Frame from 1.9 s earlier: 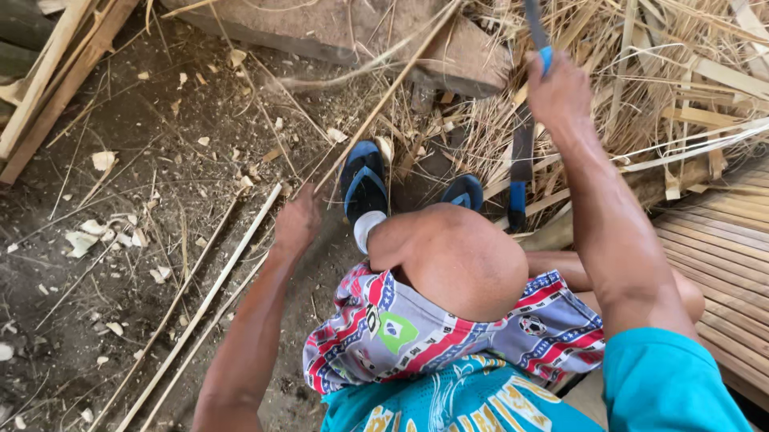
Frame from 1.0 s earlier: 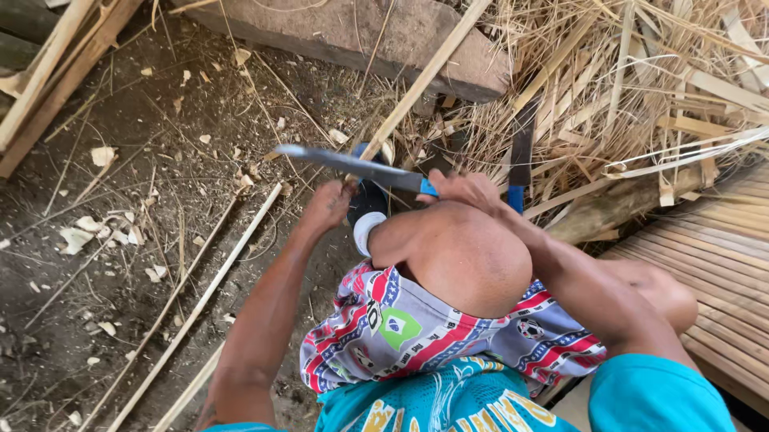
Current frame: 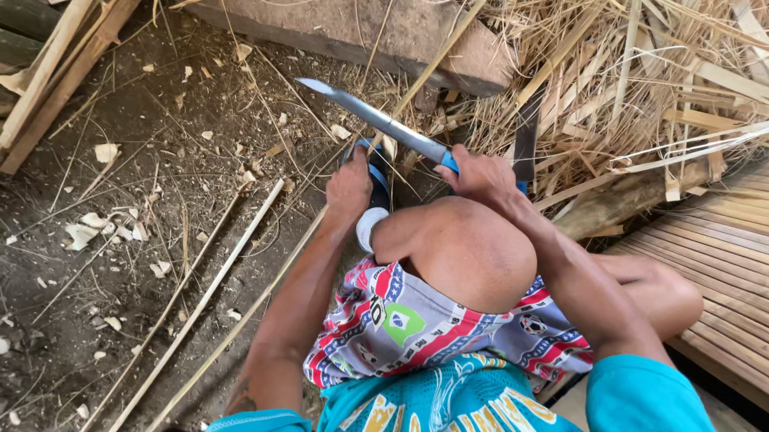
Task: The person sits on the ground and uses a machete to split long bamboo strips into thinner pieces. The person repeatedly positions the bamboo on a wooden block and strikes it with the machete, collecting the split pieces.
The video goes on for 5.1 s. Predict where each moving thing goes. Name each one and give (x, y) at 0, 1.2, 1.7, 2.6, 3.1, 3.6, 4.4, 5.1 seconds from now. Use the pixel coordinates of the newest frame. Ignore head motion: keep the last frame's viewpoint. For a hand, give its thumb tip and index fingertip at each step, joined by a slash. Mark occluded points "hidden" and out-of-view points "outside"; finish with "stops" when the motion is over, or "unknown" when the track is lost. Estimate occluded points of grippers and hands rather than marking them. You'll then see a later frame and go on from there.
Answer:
machete with blue handle: (394, 128) (489, 44) (407, 96) (500, 51) (454, 66) (480, 42) (524, 42) (436, 73)
long narrow bamboo strip: (330, 204) (338, 209) (323, 214) (320, 215) (314, 213) (309, 205) (305, 204) (322, 188)
left hand: (359, 168)/(360, 159) (357, 192)/(352, 183) (370, 158)/(363, 161) (357, 182)/(348, 172) (356, 171)/(345, 166) (341, 179)/(333, 177) (310, 206)/(300, 196) (373, 146)/(355, 145)
right hand: (432, 178)/(452, 167) (501, 88)/(525, 95) (448, 147)/(467, 144) (504, 91)/(526, 101) (469, 124)/(488, 132) (498, 97)/(516, 105) (524, 83)/(534, 102) (479, 127)/(498, 129)

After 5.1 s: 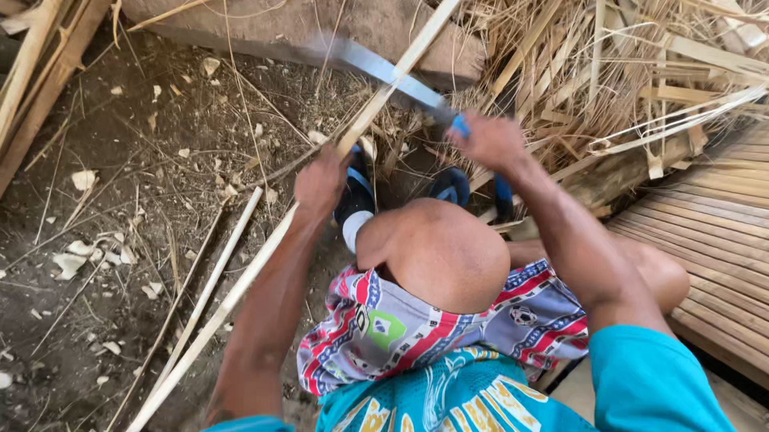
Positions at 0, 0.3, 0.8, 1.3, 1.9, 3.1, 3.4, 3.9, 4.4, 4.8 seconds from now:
machete with blue handle: (402, 82) (440, 59) (393, 84) (472, 57) (506, 40) (424, 66) (523, 52) (386, 84) (353, 152) (493, 46)
long narrow bamboo strip: (300, 204) (302, 212) (299, 215) (296, 217) (297, 215) (296, 229) (293, 227) (291, 230) (300, 226) (292, 221)
left hand: (348, 158)/(331, 158) (328, 187)/(317, 186) (339, 175)/(327, 181) (330, 186)/(323, 194) (328, 180)/(332, 191) (332, 183)/(328, 190) (323, 193)/(320, 197) (328, 184)/(324, 189) (325, 194)/(321, 187) (324, 201)/(308, 182)
right hand: (450, 132)/(471, 132) (468, 113)/(484, 115) (432, 149)/(455, 149) (483, 101)/(499, 103) (511, 79)/(521, 91) (449, 118)/(473, 118) (514, 98)/(525, 108) (434, 141)/(457, 141) (416, 183)/(437, 170) (502, 95)/(512, 110)

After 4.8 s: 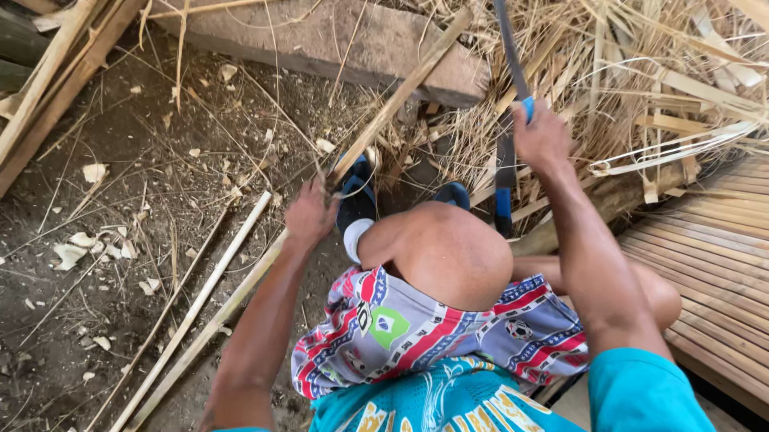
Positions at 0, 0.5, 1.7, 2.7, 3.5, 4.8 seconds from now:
machete with blue handle: (512, 58) (460, 61) (333, 130) outside outside (472, 72)
long narrow bamboo strip: (300, 218) (239, 294) (170, 379) stops
long wide pale bamboo strip: (48, 70) (48, 70) (48, 70) (48, 70) outside (395, 92)
left hand: (337, 197)/(322, 178) (374, 142)/(368, 117) (273, 223)/(264, 201) (172, 64)/(163, 57) (92, 2)/outside (354, 187)/(333, 147)
right hand: (517, 105)/(526, 120) (477, 118)/(487, 128) (386, 228)/(406, 219) (302, 50)/(314, 74) (315, 47)/(323, 68) (462, 133)/(469, 139)

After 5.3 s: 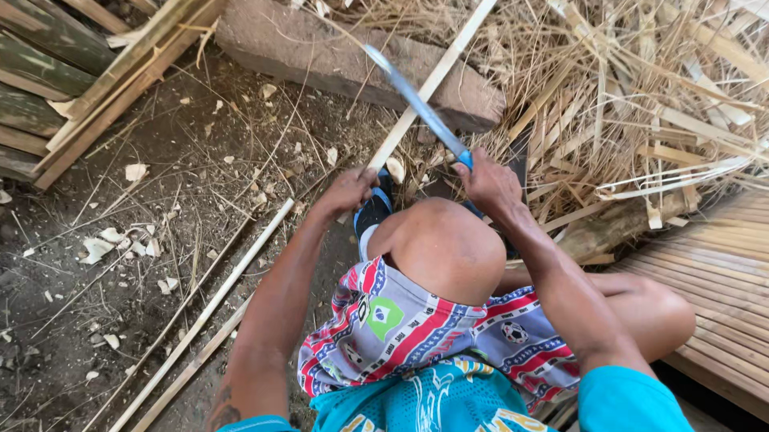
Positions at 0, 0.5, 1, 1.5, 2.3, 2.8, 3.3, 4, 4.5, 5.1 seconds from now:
machete with blue handle: (423, 110) (387, 156) (437, 83) (414, 98) (461, 68) (455, 78) (436, 89) (467, 79) (472, 83) (416, 109)
long wide pale bamboo strip: (402, 126) (397, 140) (402, 125) (397, 132) (375, 154) (353, 186) (349, 192) (330, 205) (321, 207) (317, 217)
left hand: (373, 170)/(374, 186) (364, 189)/(365, 205) (366, 182)/(366, 198) (378, 185)/(362, 178) (347, 210)/(330, 204) (369, 184)/(348, 182) (363, 187)/(346, 183) (348, 205)/(331, 197) (350, 199)/(329, 194) (358, 176)/(347, 164)
right hand: (457, 167)/(474, 166) (444, 177)/(458, 176) (469, 151)/(480, 152) (451, 144)/(468, 145) (482, 114)/(502, 120) (477, 120)/(494, 131) (456, 141)/(476, 141) (486, 117)/(504, 122) (486, 114)/(505, 122) (450, 147)/(466, 150)

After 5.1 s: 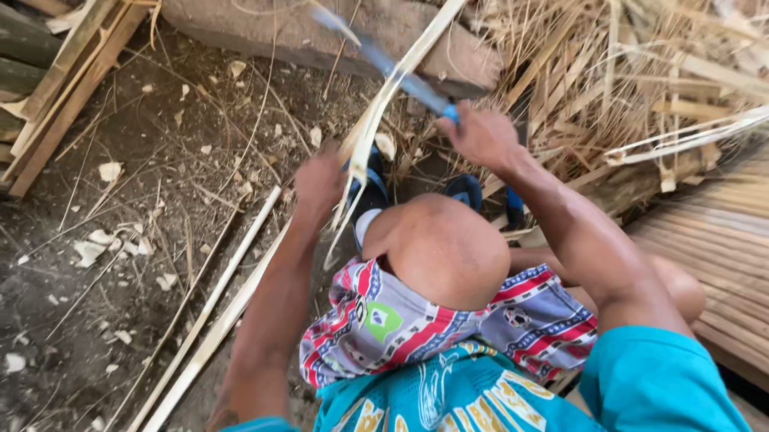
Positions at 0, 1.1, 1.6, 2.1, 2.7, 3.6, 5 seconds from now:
machete with blue handle: (402, 79) (445, 24) (504, 27) (494, 34) (451, 41) (502, 32) (474, 40)
long wide pale bamboo strip: (306, 214) (310, 184) (302, 205) (314, 208) stops
left hand: (348, 161)/(335, 149) (319, 187)/(311, 173) (315, 208)/(293, 198) (342, 182)/(319, 171) (341, 188)/(323, 185) (357, 162)/(341, 152) (330, 213)/(311, 198)
right hand: (445, 121)/(464, 120) (479, 81)/(506, 86) (517, 69)/(533, 85) (511, 68)/(535, 85) (472, 87)/(495, 89) (512, 76)/(535, 87) (487, 104)/(508, 108)

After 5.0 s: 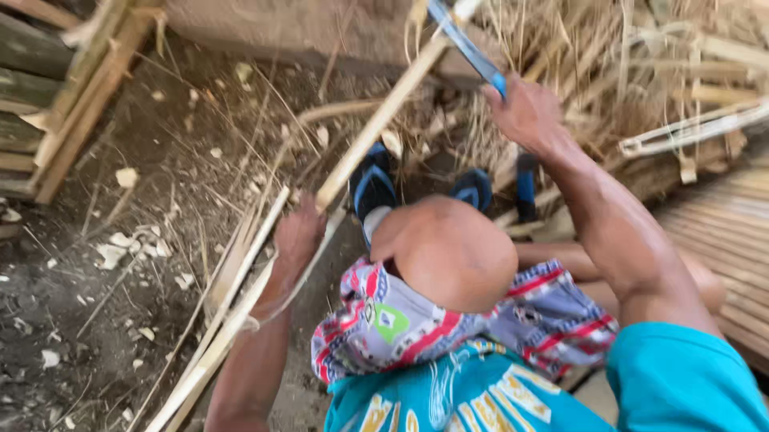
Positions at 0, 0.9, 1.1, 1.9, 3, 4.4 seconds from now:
machete with blue handle: (466, 46) (493, 40) (485, 45) (488, 43) (456, 46) (328, 115)
long wide pale bamboo strip: (312, 216) (315, 222) (326, 217) (309, 226) (300, 227) (275, 255)
curled bamboo shavings: (288, 144) (288, 144) (288, 144) (288, 144) (288, 144) (244, 156)
left hand: (329, 222)/(309, 207) (336, 213)/(320, 200) (349, 215)/(329, 206) (341, 201)/(325, 190) (332, 201)/(325, 189) (250, 160)/(221, 158)
right hand: (482, 109)/(503, 111) (504, 83)/(527, 91) (496, 87)/(514, 99) (493, 120)/(512, 116) (476, 96)/(502, 97) (375, 159)/(400, 156)

